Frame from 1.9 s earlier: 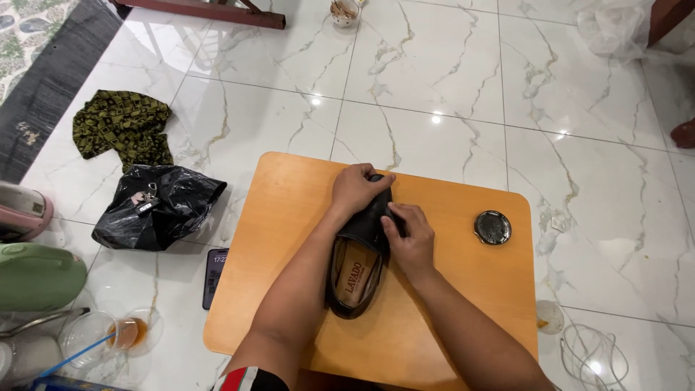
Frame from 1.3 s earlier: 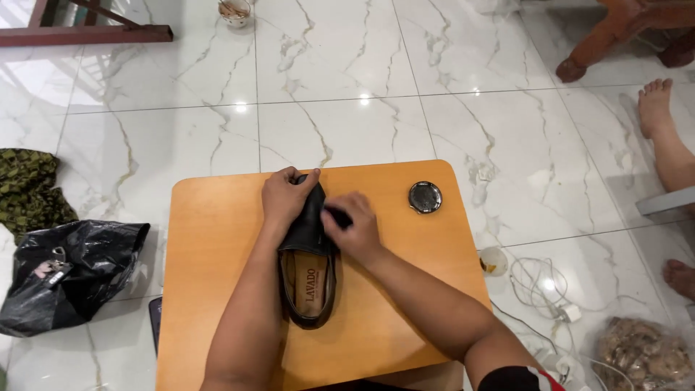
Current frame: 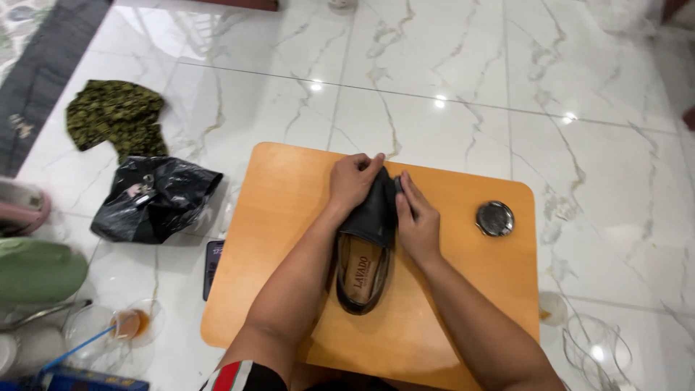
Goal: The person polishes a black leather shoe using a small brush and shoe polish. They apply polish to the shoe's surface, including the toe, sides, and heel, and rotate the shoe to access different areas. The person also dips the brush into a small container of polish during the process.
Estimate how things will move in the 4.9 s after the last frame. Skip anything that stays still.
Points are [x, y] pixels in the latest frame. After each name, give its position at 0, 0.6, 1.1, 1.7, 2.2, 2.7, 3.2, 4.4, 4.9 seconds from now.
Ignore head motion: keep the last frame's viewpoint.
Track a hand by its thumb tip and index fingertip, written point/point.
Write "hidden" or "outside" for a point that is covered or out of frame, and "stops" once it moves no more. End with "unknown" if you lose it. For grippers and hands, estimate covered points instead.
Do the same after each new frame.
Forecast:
left hand: [384, 154]/[374, 174] [372, 154]/[368, 176] [372, 155]/[367, 175] [375, 153]/[369, 175] [373, 154]/[368, 175] stops
right hand: [399, 196]/[401, 176] [392, 200]/[394, 180] [399, 186]/[401, 169] [393, 190]/[399, 167] [401, 185]/[405, 168] [385, 200]/[389, 176] [386, 200]/[390, 178] [391, 195]/[394, 171] [397, 190]/[405, 168]

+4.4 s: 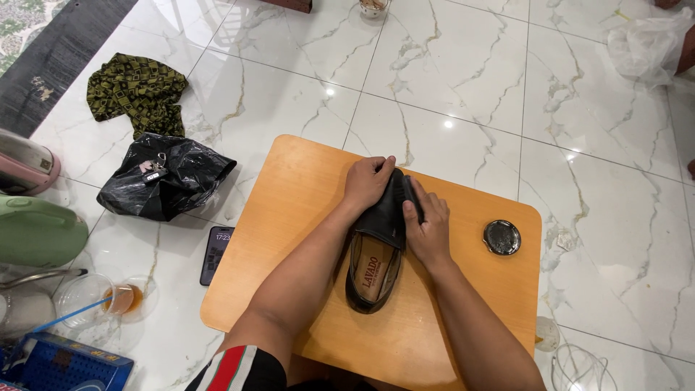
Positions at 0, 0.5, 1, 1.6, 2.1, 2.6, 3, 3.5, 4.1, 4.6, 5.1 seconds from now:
black leather shoe: [378, 239] [378, 239] [377, 240] [378, 240] [378, 240] [378, 239] [388, 244] [405, 246] [380, 247] [354, 252] [360, 257]
small black shoe brush: [410, 198] [417, 194] [408, 198] [418, 193] [408, 199] [413, 198] [422, 202] [430, 218] [418, 201] [377, 304] [397, 291]
left hand: [390, 157]/[388, 181] [390, 156]/[386, 181] [390, 157]/[385, 182] [390, 158]/[385, 182] [390, 156]/[386, 183] [390, 157]/[386, 181] [401, 168]/[397, 170] [413, 166]/[395, 187] [398, 181]/[390, 183] [390, 175]/[374, 183] [399, 178]/[390, 183]
right hand: [406, 202]/[411, 179] [412, 198]/[421, 178] [400, 205]/[410, 181] [410, 197]/[422, 176] [398, 205]/[407, 181] [411, 203]/[419, 176] [416, 204]/[424, 189] [429, 215]/[430, 198] [423, 196]/[420, 182] [385, 303]/[390, 276] [408, 282]/[409, 261]

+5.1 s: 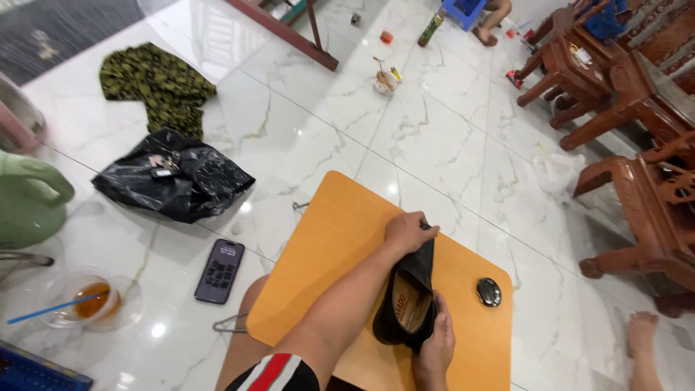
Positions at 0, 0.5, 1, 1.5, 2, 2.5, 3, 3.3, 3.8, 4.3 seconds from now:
small black shoe brush: [429, 320] [441, 254] [445, 256] [440, 256] [442, 254] stops
left hand: [439, 228]/[423, 230] [446, 228]/[430, 229] [441, 222]/[432, 233] [436, 218]/[426, 227] [419, 196]/[415, 207] [415, 197]/[415, 201] [437, 220]/[438, 225] [429, 200]/[428, 214] [429, 200]/[428, 215] [427, 205]/[427, 215]
right hand: [444, 313]/[438, 296] [462, 241]/[451, 228] [458, 245]/[453, 235] [454, 245]/[449, 236] [452, 243]/[449, 237] [434, 246]/[437, 240] [429, 248]/[437, 243] [427, 249]/[435, 243] [428, 248]/[435, 243] [436, 245]/[439, 241]

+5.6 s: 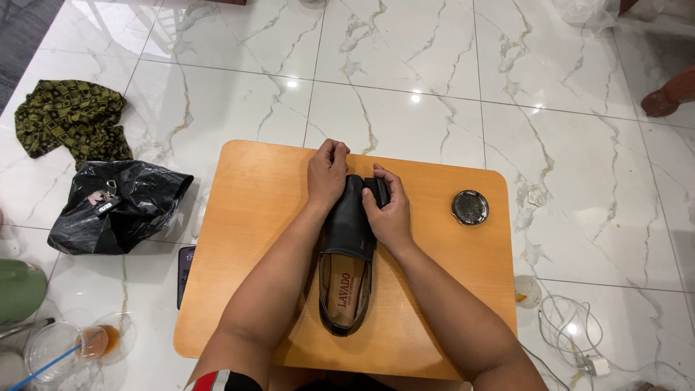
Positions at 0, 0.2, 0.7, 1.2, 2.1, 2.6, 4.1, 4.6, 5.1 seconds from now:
small black shoe brush: [376, 192] [376, 192] [376, 192] [376, 193] [377, 201] [378, 184] [374, 200] [369, 210] [368, 205]
left hand: [340, 145]/[348, 156] [340, 144]/[348, 156] [339, 145]/[348, 157] [339, 144]/[348, 156] [344, 145]/[351, 156] [345, 146]/[352, 157] [319, 185]/[317, 177] [321, 184]/[328, 189] [326, 185]/[338, 183]
right hand: [366, 191]/[377, 173] [364, 191]/[377, 173] [365, 193]/[375, 173] [374, 189]/[379, 174] [359, 195]/[364, 187] [383, 181]/[378, 163] [370, 203]/[371, 181] [362, 215]/[371, 185] [366, 207]/[366, 186]

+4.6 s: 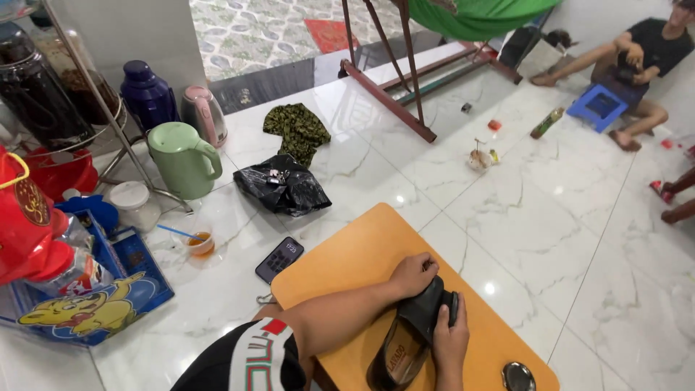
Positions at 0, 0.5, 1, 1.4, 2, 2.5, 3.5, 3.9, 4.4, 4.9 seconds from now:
black leather shoe: [409, 330] [411, 334] [412, 335] [412, 335] [415, 334] [413, 337] [413, 338] [414, 293] [412, 337] [412, 329]
small black shoe brush: [450, 307] [455, 302] [459, 303] [460, 303] [460, 302] [460, 302] [464, 301] [449, 294] [462, 301] [458, 298]
left hand: [436, 265]/[435, 271] [440, 267]/[444, 273] [452, 276]/[438, 288] [451, 275]/[447, 277] [459, 280]/[448, 282] [460, 277]/[453, 280] [461, 279]/[441, 291] [428, 231]/[415, 244] [465, 280]/[442, 289] [449, 261]/[432, 278]
right hand: [446, 305]/[460, 294] [455, 300]/[461, 290] [462, 301]/[463, 290] [460, 301]/[463, 290] [462, 300]/[464, 290] [460, 302]/[468, 291] [465, 300]/[470, 288] [455, 300]/[456, 285] [472, 303]/[473, 288] [466, 301]/[468, 284]

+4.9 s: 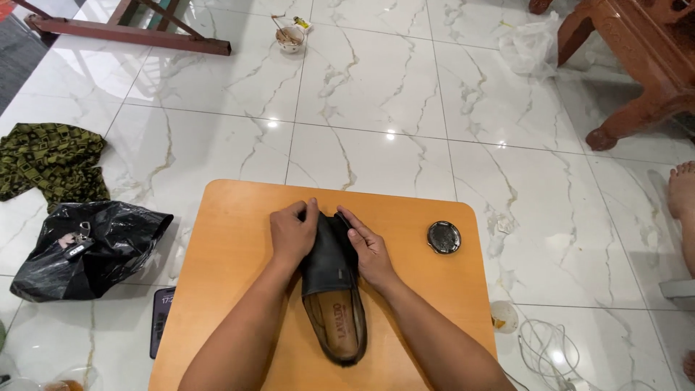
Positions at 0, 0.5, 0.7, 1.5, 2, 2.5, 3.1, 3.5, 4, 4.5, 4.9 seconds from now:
black leather shoe: [330, 287] [281, 224] [286, 223] [312, 235] [317, 236] [340, 292] [343, 285] [343, 279] [347, 276] [346, 275] [352, 287]
small black shoe brush: [343, 230] [345, 236] [349, 234] [353, 230] [382, 215] [378, 213] [372, 227] [374, 229] [377, 233] [377, 237] [388, 228]
left hand: [310, 199]/[308, 229] [198, 182]/[222, 206] [210, 183]/[225, 192] [299, 193]/[313, 215] [308, 206]/[298, 217] [368, 240]/[376, 206] [339, 231]/[356, 192] [338, 225]/[347, 191] [335, 218]/[346, 198] [333, 214]/[342, 201] [347, 225]/[357, 213]
right hand: [351, 228]/[343, 207] [353, 231]/[347, 209] [354, 233]/[350, 210] [364, 224]/[354, 212] [389, 215]/[391, 198] [388, 215]/[384, 198] [393, 216]/[378, 200] [394, 216]/[375, 199] [400, 223]/[379, 199] [383, 233]/[387, 206] [396, 225]/[399, 203]

